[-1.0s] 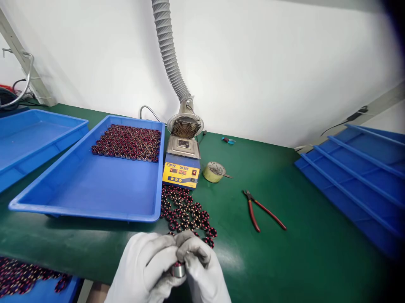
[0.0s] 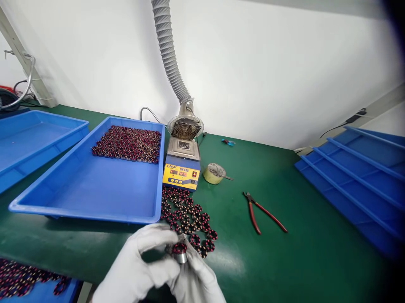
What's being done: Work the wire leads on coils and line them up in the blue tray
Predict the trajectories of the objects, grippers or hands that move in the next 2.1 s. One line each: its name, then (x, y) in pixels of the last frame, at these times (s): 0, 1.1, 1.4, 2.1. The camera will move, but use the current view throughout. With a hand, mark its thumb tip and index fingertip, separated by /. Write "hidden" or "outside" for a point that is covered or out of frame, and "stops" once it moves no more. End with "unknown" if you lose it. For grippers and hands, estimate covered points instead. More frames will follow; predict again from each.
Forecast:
red wire coil in metal ring: (180, 252) (182, 253) (184, 254) (180, 262)
left hand: (178, 256)/(169, 238) (169, 234)/(164, 235) (186, 268)/(183, 240) (176, 250)/(168, 250)

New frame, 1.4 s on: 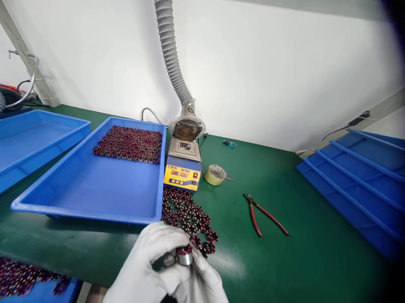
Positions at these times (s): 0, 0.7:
red wire coil in metal ring: (184, 255) (180, 263)
left hand: (186, 269)/(184, 241) (177, 250)/(169, 251)
right hand: (195, 252)/(184, 237) (187, 262)/(177, 239)

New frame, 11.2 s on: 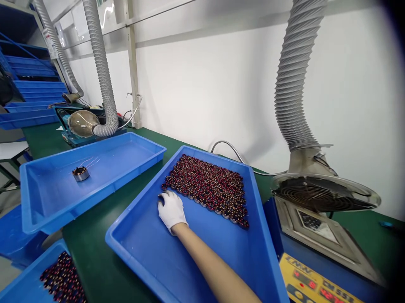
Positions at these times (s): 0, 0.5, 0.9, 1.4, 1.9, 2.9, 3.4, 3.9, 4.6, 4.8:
red wire coil in metal ring: (161, 199) (166, 194) (170, 190) stops
right hand: (160, 201)/(159, 195) (155, 206)/(154, 197) outside/(291, 294) unknown

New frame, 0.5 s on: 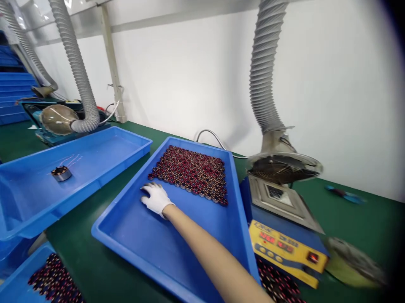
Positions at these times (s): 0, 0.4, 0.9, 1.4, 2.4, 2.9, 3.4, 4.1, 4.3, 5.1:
right hand: (142, 198)/(142, 190) outside/(249, 249) outside unknown

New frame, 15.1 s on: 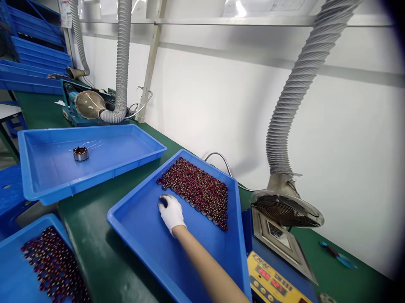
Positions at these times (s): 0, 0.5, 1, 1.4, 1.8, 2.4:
red wire coil in metal ring: (163, 202) (162, 195) (166, 184) stops
right hand: (162, 203)/(161, 195) (159, 197)/(158, 190) outside/(286, 286) outside outside unknown

